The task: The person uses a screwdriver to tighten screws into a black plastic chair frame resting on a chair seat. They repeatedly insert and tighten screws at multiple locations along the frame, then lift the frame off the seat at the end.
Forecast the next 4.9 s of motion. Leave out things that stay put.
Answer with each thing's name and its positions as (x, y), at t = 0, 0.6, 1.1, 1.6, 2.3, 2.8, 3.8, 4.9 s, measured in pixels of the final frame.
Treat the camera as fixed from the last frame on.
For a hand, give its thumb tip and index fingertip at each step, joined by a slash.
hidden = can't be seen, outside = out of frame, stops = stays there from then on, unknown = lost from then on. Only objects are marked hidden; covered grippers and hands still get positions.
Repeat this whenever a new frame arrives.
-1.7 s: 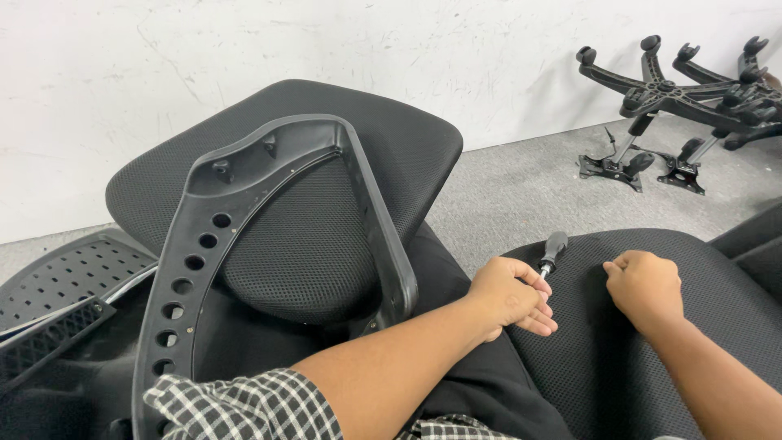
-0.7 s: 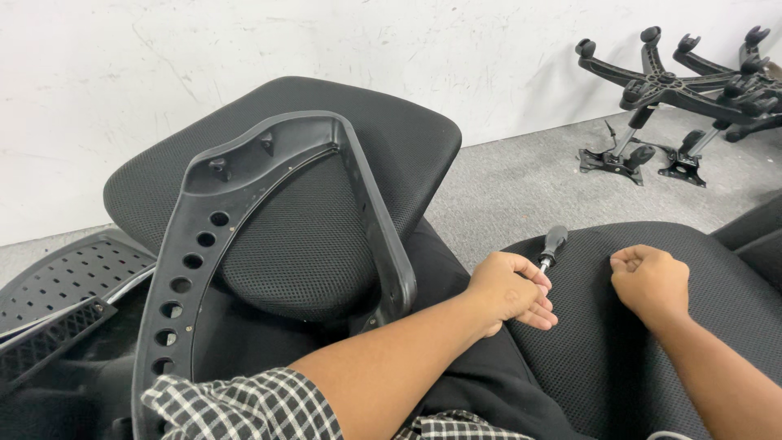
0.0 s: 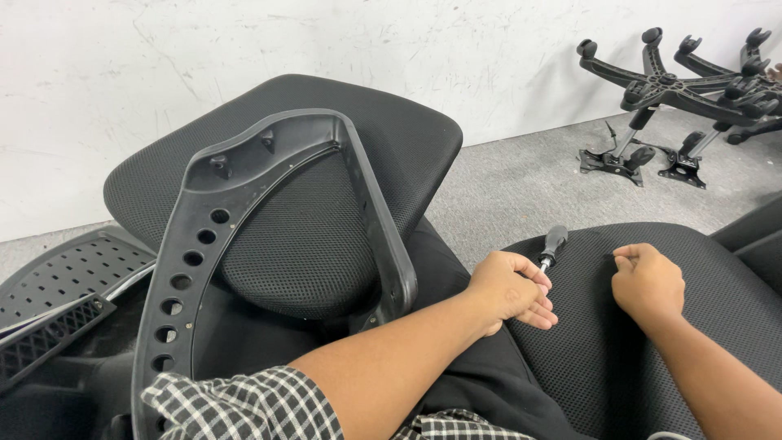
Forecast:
black-handled screwdriver: (547, 257) (524, 245) (526, 185) (440, 143) (344, 159) (346, 168) (316, 205) (340, 181)
left hand: (541, 285)/(547, 287) (516, 270)/(526, 269) (513, 228)/(522, 227) (413, 181)/(417, 201) (310, 207)/(323, 216) (309, 225)/(319, 226) (263, 234)/(264, 241) (225, 213)/(232, 215)
right hand: (619, 260)/(619, 258) (585, 249)/(581, 248) (537, 194)/(531, 191) (420, 156)/(411, 163) (320, 210)/(318, 212) (322, 230)/(317, 223) (344, 167)/(362, 151) (402, 142)/(400, 148)

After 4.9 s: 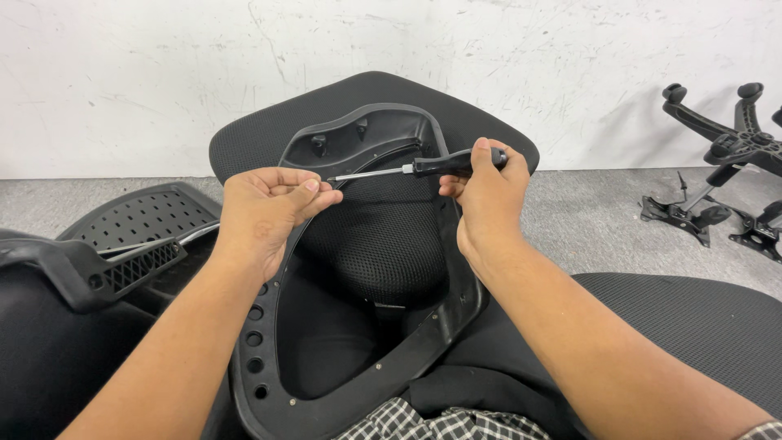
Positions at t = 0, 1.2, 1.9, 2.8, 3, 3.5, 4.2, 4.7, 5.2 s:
black-handled screwdriver: (420, 167) (420, 165) (419, 166) (419, 164) (416, 166) (417, 168) (417, 162) (437, 155) (478, 153)
small dark screw: (330, 180) (327, 179) (329, 183) (329, 186) (329, 188) (329, 191) (328, 185) (345, 162) (398, 137)
left hand: (315, 178)/(319, 181) (319, 176)/(325, 184) (319, 177)/(325, 186) (320, 180)/(327, 193) (321, 184)/(325, 193) (322, 187)/(326, 193) (319, 178)/(326, 189) (316, 184)/(325, 182) (381, 184)/(381, 182)
right hand: (486, 140)/(480, 147) (485, 136)/(476, 141) (483, 136)/(479, 138) (484, 135)/(481, 125) (478, 133)/(479, 121) (478, 136)/(474, 127) (457, 129)/(443, 157) (469, 136)/(462, 151) (512, 143)/(511, 155)

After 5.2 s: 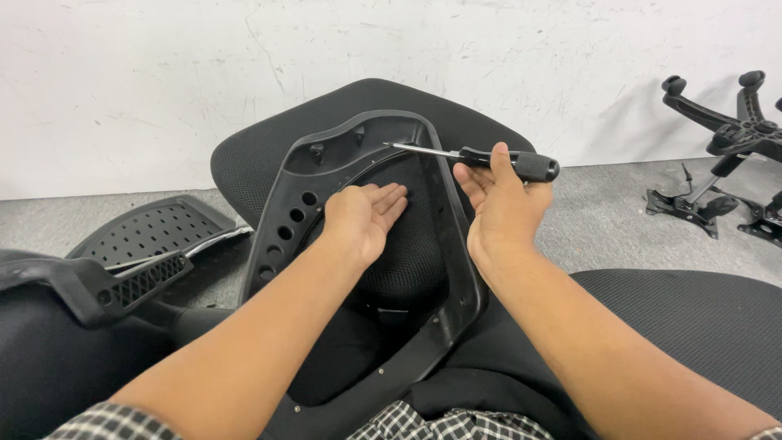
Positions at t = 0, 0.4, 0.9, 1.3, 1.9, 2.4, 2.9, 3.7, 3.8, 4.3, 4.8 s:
black-handled screwdriver: (468, 156) (476, 155) (485, 154) (478, 142) (478, 138) (491, 138) (489, 145) (482, 129) (475, 124) (458, 123) (456, 119)
black plastic chair frame with round holes: (318, 186) (320, 183) (318, 175) (302, 183) (280, 202) (276, 212) stops
small dark screw: (389, 144) (402, 138) (418, 133) (407, 111) (397, 119) (403, 124) (401, 134) (420, 175) (419, 174) hidden hidden
left hand: (375, 191)/(376, 189) (398, 149)/(390, 157) (376, 137)/(394, 146) (357, 138)/(376, 147) (361, 162)/(379, 168) (356, 142)/(418, 174) (440, 174)/(433, 182) (438, 184)/(434, 186) (437, 185)/(435, 187) (438, 186)/(433, 189) (439, 176)/(432, 187)
right hand: (501, 145)/(501, 158) (508, 148)/(505, 161) (516, 150)/(518, 162) (516, 138)/(507, 149) (520, 133)/(521, 141) (536, 129)/(527, 143) (533, 135)/(526, 144) (509, 86)/(532, 80) (497, 82)/(521, 74) (467, 83)/(492, 68) (457, 82)/(491, 65)

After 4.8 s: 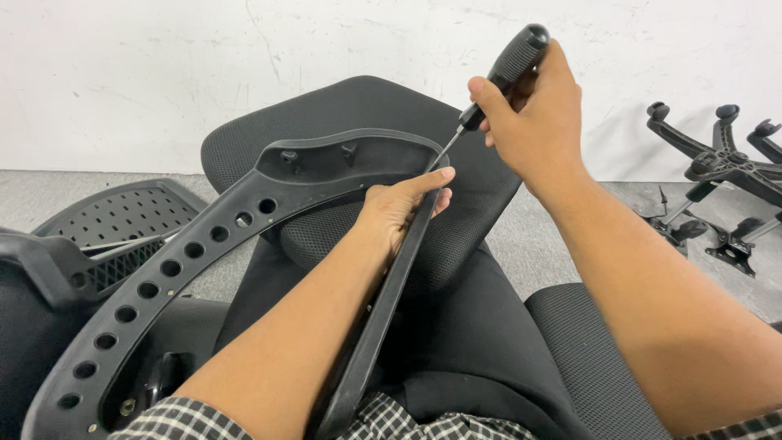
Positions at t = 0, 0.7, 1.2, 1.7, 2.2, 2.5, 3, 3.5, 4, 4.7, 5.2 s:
black-handled screwdriver: (470, 119) (472, 121) (466, 124) (467, 121) (463, 122) (464, 120) (465, 120) (465, 118) (460, 122) (458, 120) (451, 118)
right hand: (475, 82)/(509, 70) (499, 79)/(524, 26) (493, 71)/(507, 26) (518, 66)/(523, 17) (495, 64)/(506, 22) (497, 52)/(498, 9) (508, 58)/(508, 10) (512, 62)/(517, 14) (495, 61)/(496, 19) (504, 62)/(497, 22) (482, 51)/(476, 3)

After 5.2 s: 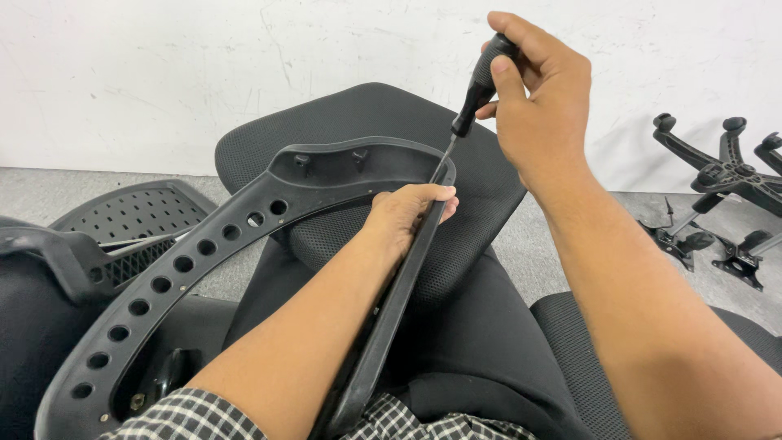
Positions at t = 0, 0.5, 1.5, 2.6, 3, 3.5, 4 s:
right hand: (493, 60)/(489, 13) (497, 69)/(496, 18) (482, 65)/(487, 22) (499, 67)/(497, 29) (483, 68)/(490, 29) (490, 63)/(490, 25) (474, 71)/(482, 34)

